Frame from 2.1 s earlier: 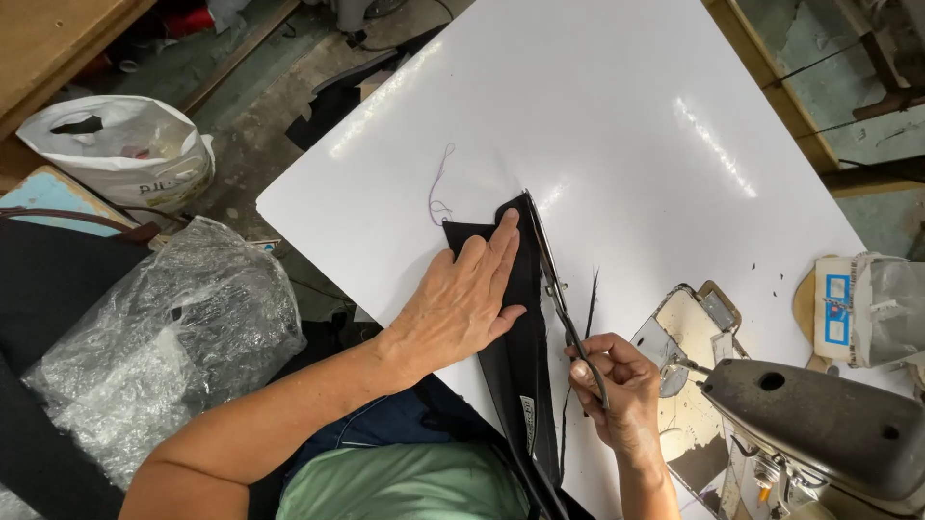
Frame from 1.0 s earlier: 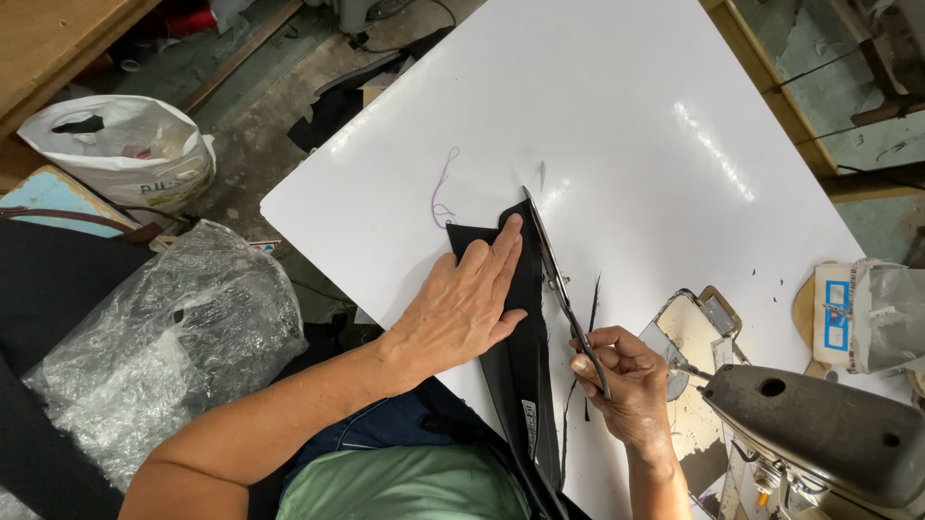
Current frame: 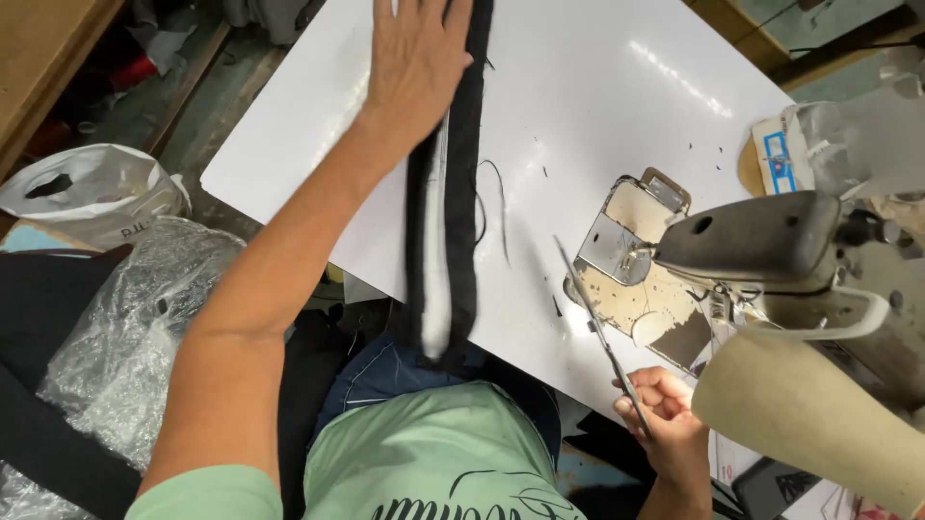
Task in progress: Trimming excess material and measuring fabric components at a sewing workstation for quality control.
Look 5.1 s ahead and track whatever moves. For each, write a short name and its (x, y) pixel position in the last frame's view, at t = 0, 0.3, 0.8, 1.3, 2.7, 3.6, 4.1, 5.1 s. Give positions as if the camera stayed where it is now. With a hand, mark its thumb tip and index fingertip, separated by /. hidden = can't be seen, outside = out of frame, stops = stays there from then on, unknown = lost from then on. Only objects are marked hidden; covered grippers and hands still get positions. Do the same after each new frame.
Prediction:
metal tailor scissors: (598, 329) (609, 289) (588, 205) (588, 190) (588, 190) (586, 223) (511, 269) (505, 258)
black collar strip with white interfacing: (462, 192) (451, 146) (453, 154) (488, 121) (428, 183) (435, 199) (427, 197) (420, 188)
thin black fabric trimming: (499, 181) (499, 181) (499, 181) (527, 377) hidden hidden hidden hidden
right hand: (617, 398)/(625, 386) (604, 351)/(614, 347) (579, 257)/(597, 237) (511, 265)/(516, 226) (598, 281)/(606, 259) (589, 272)/(594, 259) (536, 334)/(545, 319) (528, 322)/(536, 306)

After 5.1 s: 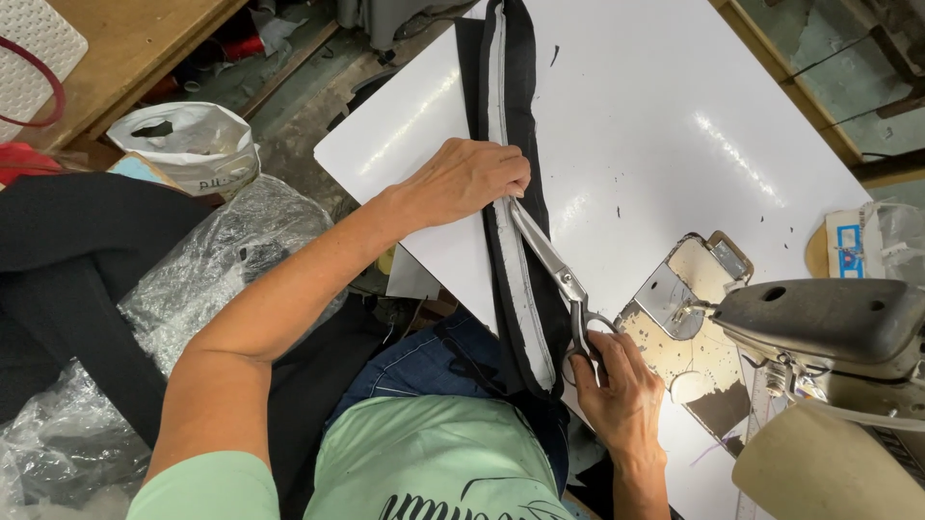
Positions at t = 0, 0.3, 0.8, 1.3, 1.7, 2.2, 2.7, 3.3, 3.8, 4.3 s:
metal tailor scissors: (569, 283) (565, 276) (639, 272) (676, 277) (682, 276) stops
black collar strip with white interfacing: (512, 199) (511, 200) (516, 205) (514, 202) (476, 159) (482, 148) (488, 148) (526, 193) (573, 202) (597, 194)
left hand: (511, 169)/(503, 191) (513, 169)/(504, 189) (396, 43)/(374, 55) (493, 194)/(494, 147) (445, 138)/(456, 90) (450, 131)/(469, 92) (451, 139)/(478, 108) (530, 153)/(547, 125) (541, 190)/(562, 165) (608, 227)/(605, 164)
right hand: (576, 350)/(588, 336) (574, 343)/(585, 329) (624, 338)/(637, 328) (652, 332)/(670, 323) (653, 337)/(677, 326) (659, 331)/(676, 321) (658, 336)/(676, 321) (486, 356)/(522, 308) (575, 328)/(575, 312) (545, 306)/(590, 266)

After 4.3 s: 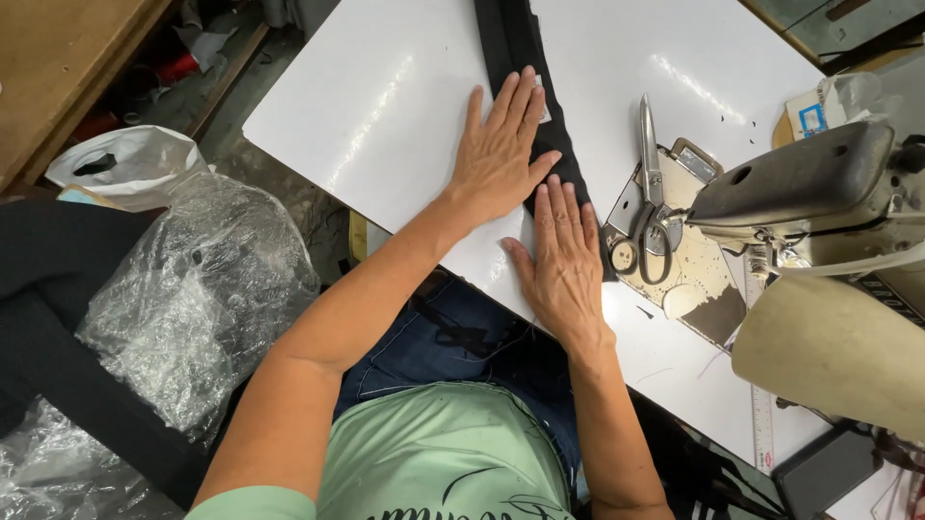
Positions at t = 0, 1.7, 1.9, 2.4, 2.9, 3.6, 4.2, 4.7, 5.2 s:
black collar strip with white interfacing: (538, 116) (603, 119) stops
large black garment: (51, 282) (51, 282) (51, 282) (51, 282) (18, 329) (65, 366) hidden hidden outside
clear crinkled plastic bag: (181, 311) (181, 311) (181, 311) (181, 311) (181, 311) (278, 412) (299, 365) stops
left hand: (559, 152)/(542, 86) (576, 375)/(598, 422) (411, 373)/(454, 399) (29, 251)/outside (9, 315)/outside (319, 424)/(294, 412) unknown
right hand: (507, 239)/(542, 188) (518, 235)/(558, 187) (527, 231)/(573, 190) (573, 222)/(598, 196) (576, 228)/(604, 201) (560, 241)/(595, 203) (563, 242)/(596, 204) (563, 236)/(597, 198) (562, 232)/(597, 195)

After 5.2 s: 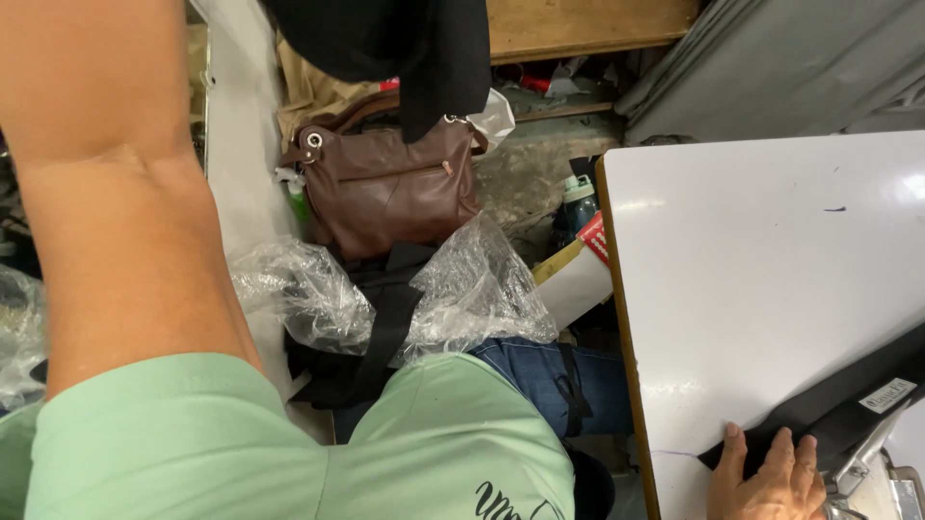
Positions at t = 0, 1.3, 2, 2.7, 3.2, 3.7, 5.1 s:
large black garment: (397, 40) hidden (875, 273) (862, 267) (868, 263) (901, 244) (913, 258)
right hand: (733, 424)/(787, 432) (736, 428)/(795, 430) (747, 432)/(794, 431) (799, 314)/(813, 313) outside outside (914, 373)/outside

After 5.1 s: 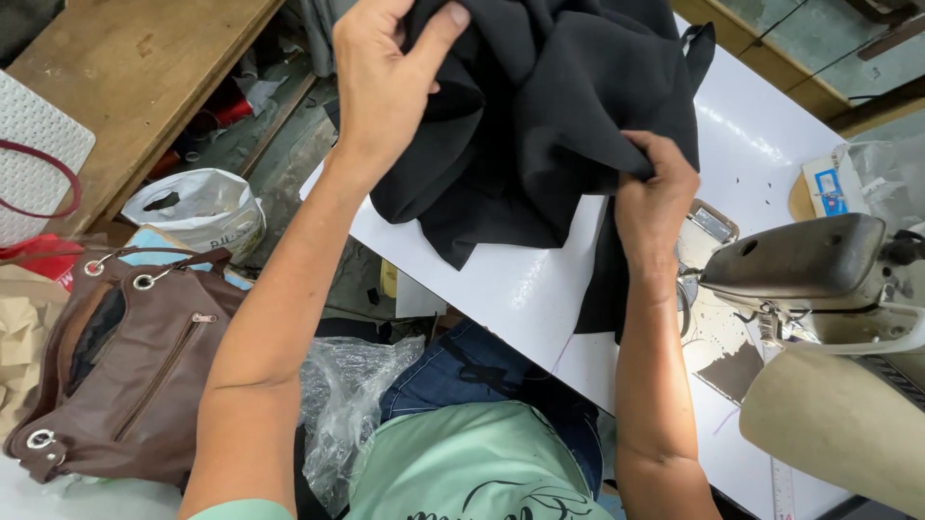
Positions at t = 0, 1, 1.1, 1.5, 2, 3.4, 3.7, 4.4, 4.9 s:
large black garment: (549, 116) (511, 117) (521, 126) (521, 145) (517, 154) (541, 116) (533, 127) stops
left hand: (458, 11)/(440, 23) (349, 9)/outside (341, 3)/(317, 0) (401, 41)/(391, 42) (429, 83)/(419, 37) (533, 85)/(555, 68) (520, 128)/(572, 116) (494, 104)/(540, 86) (430, 230)/(422, 188)
right hand: (634, 170)/(629, 128) (634, 162)/(634, 150) (704, 137)/(702, 133) (499, 211)/(527, 168) (568, 194)/(555, 187) (465, 192)/(562, 109) (495, 196)/(522, 159) (509, 191)/(520, 161) (530, 187)/(535, 176)

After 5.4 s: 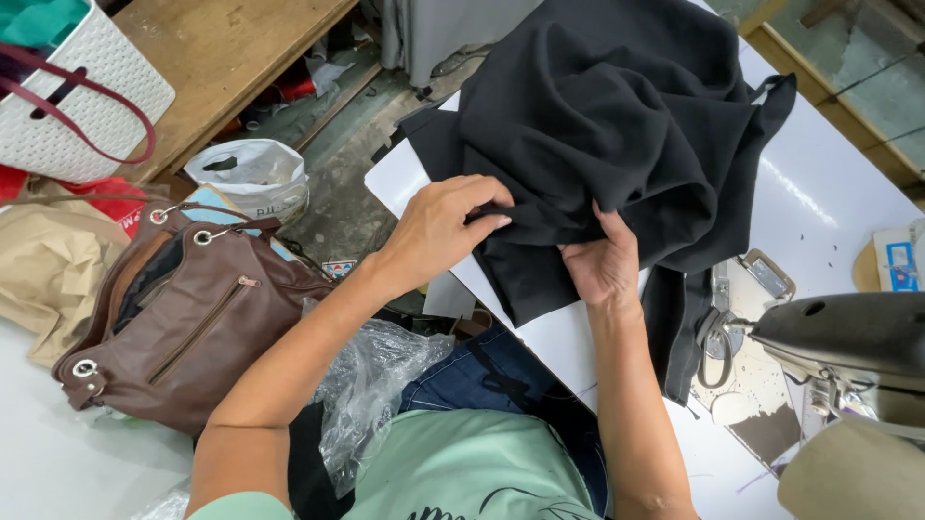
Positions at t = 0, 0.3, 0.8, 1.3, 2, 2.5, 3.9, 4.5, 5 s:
large black garment: (600, 144) (614, 125) (636, 134) (641, 129) (632, 146) (640, 142) (657, 169) (614, 168) (616, 180)
right hand: (599, 195)/(588, 180) (835, 31)/(806, 5) (697, 245)/(764, 219) (552, 177)/(574, 188) (628, 249)/(625, 219) (568, 224)/(593, 176) (575, 222)/(569, 217) (598, 181)/(647, 151) (767, 162)/(765, 165)

